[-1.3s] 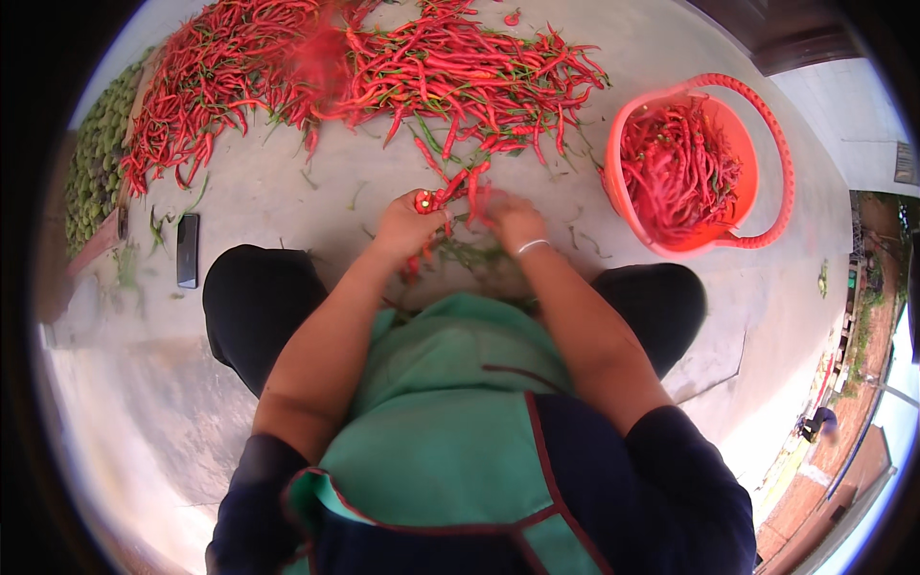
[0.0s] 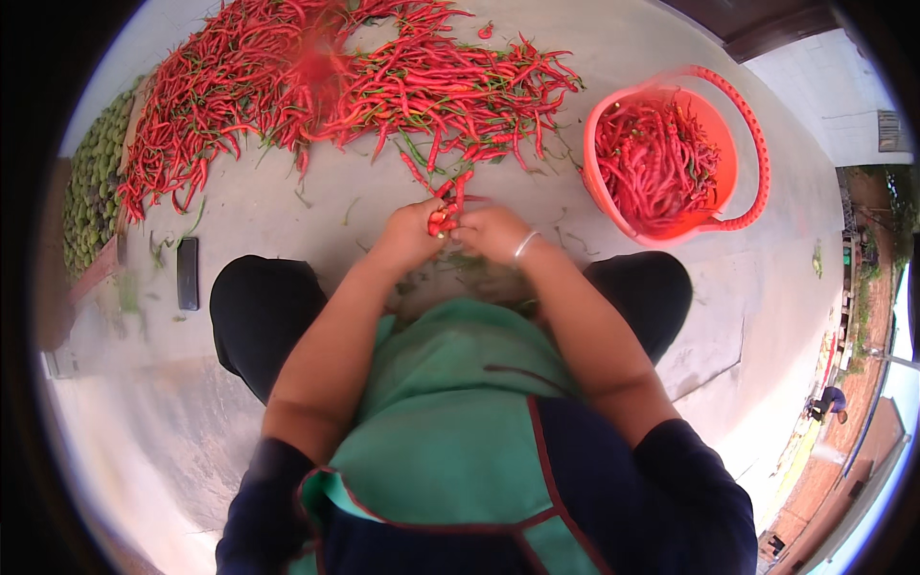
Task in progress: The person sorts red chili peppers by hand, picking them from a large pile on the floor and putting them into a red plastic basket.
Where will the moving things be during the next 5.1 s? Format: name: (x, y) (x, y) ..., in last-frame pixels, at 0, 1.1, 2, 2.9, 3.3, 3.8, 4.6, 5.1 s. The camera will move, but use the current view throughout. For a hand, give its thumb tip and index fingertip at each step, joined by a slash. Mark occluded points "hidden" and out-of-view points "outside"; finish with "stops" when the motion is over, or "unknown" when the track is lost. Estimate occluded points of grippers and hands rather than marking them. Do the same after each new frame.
bunch of red chili peppers: hidden hidden (445, 251) (445, 243) (418, 247) (444, 232) (410, 240) (404, 236)
curved red chili pepper: hidden (425, 202) (425, 202) (425, 202) (421, 202) (449, 224) hidden hidden
left hand: (446, 232)/(445, 218) (390, 199)/(397, 196) (456, 222)/(463, 228) (451, 228)/(455, 225) (425, 226)/(425, 226) (436, 228)/(446, 206) (398, 218)/(399, 222) (391, 213)/(393, 216)
right hand: (453, 235)/(462, 240) (475, 221)/(480, 217) (465, 208)/(458, 218) (454, 206)/(454, 204) (461, 195)/(458, 189) (462, 215)/(469, 216) (435, 219)/(447, 219) (395, 162)/(393, 146)

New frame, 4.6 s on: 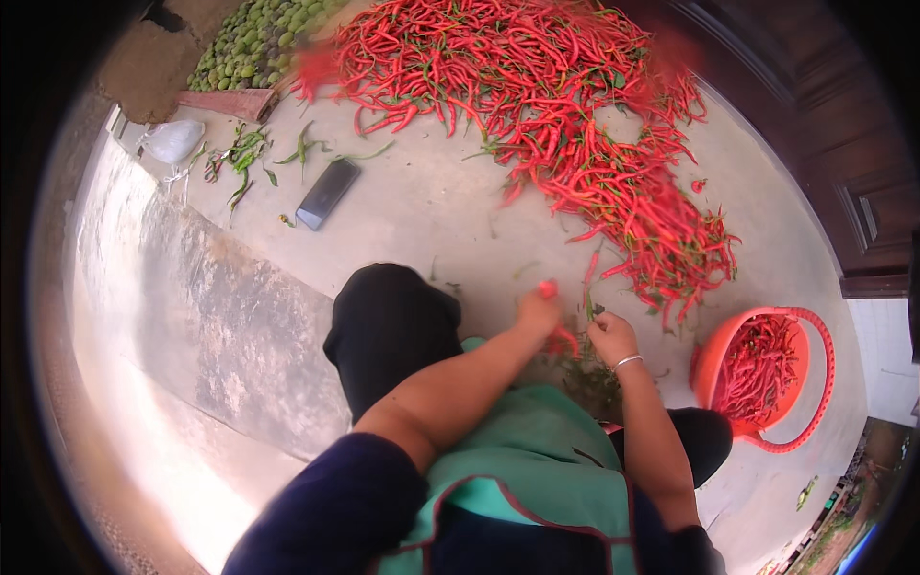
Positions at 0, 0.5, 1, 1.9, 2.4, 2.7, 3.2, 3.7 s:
bunch of red chili peppers: (555, 322) (558, 318) (567, 329) (593, 350) (595, 353) (583, 355) (777, 357) hidden
slender red chili pepper: hidden hidden (600, 296) (600, 296) (600, 296) (600, 296) (594, 303) (593, 324)
left hand: (558, 298)/(555, 301) (560, 294)/(558, 295) (582, 311)/(581, 314) (616, 333)/(617, 334) (618, 350)/(619, 345) (605, 352)/(605, 353) (783, 347)/(767, 340) (647, 359)/(642, 364)
right hand: (590, 324)/(595, 327) (595, 259)/(598, 242) (584, 336)/(588, 330) (613, 357)/(619, 356) (629, 349)/(625, 349) (613, 355)/(618, 353) (623, 354)/(627, 342) (666, 347)/(657, 334)

